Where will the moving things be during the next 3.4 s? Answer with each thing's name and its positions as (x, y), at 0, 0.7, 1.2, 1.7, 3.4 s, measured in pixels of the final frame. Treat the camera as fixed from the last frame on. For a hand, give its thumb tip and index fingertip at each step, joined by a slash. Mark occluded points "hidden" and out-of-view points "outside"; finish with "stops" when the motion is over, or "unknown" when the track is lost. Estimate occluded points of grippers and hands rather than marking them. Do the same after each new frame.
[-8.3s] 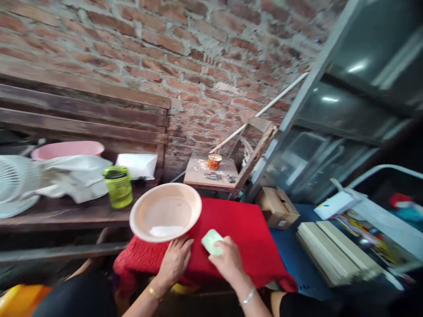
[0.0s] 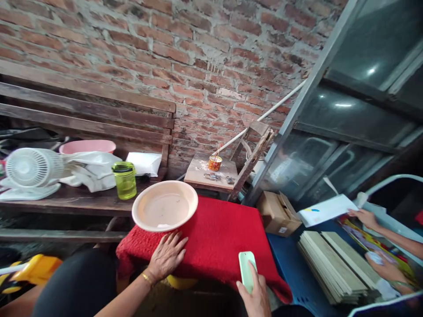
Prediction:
light green scrub brush: (249, 271) (220, 237) (205, 219) (214, 212) (246, 220)
left hand: (180, 249)/(187, 239) (186, 251)/(188, 239) (191, 252)/(191, 240) (190, 256)/(191, 243) (183, 243)/(186, 239)

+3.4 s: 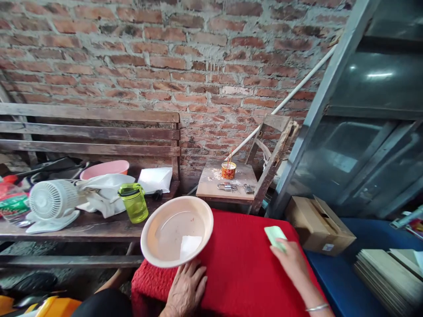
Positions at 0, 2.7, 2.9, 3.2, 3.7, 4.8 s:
light green scrub brush: (277, 239) hidden (293, 258) (222, 251) (274, 266) (264, 292)
left hand: (202, 275)/(206, 268) (206, 278)/(209, 273) (205, 278)/(208, 273) (205, 282)/(210, 279) (209, 296)/(220, 289) (197, 287)/(211, 280)

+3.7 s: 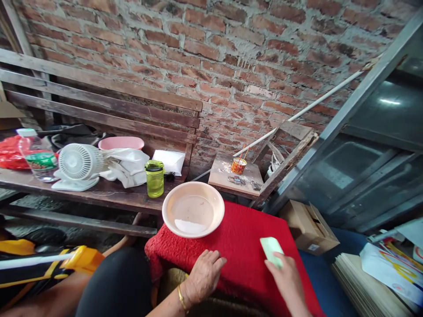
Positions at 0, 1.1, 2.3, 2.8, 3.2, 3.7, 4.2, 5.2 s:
light green scrub brush: (272, 252) (261, 271) (215, 260) (238, 255) (237, 251) (287, 268) (317, 282) (263, 252)
left hand: (215, 267)/(225, 263) (210, 257)/(223, 253) (203, 246)/(215, 241) (200, 244)/(213, 240) (204, 245)/(214, 242) (212, 257)/(220, 250) (206, 273)/(216, 251) (202, 274)/(212, 249)
right hand: (271, 261)/(270, 257) (263, 288)/(262, 279) (214, 274)/(212, 265) (236, 267)/(235, 259) (237, 267)/(238, 256) (283, 278)/(284, 272) (312, 288)/(312, 283) (268, 265)/(265, 255)

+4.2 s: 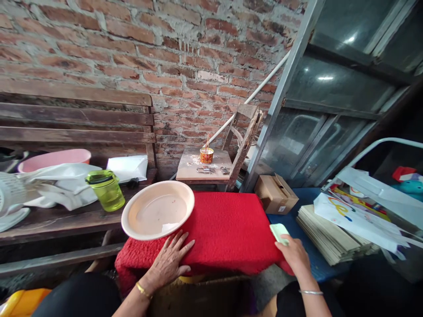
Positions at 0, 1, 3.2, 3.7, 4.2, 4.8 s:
light green scrub brush: (281, 235) (237, 226) (342, 298) (334, 276) (249, 241) (242, 214)
right hand: (278, 241)/(278, 237) (242, 236)/(239, 228) (350, 303)/(345, 288) (334, 282)/(335, 271) (251, 254)/(250, 242) (241, 219)/(242, 216)

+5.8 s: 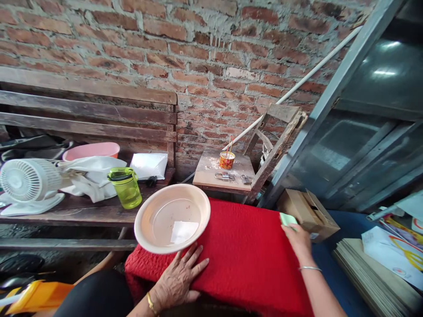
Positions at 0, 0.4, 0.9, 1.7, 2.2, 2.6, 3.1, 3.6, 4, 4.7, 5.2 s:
light green scrub brush: (289, 221) (229, 221) (322, 251) (322, 263) (319, 264) (303, 272) (276, 287) (356, 304) (301, 296) (314, 310) (240, 252)
left hand: (195, 295)/(208, 260) (194, 290)/(206, 259) (195, 290)/(206, 258) (193, 287)/(204, 256) (193, 287)/(204, 255) (194, 287)/(204, 255) (194, 286)/(203, 255) (196, 287)/(205, 255) (195, 287)/(204, 255) (197, 289)/(205, 256) (196, 291)/(205, 256)
right hand: (282, 224)/(283, 224) (230, 233)/(229, 226) (317, 254)/(312, 251) (316, 265)/(317, 264) (314, 266)/(313, 266) unknown

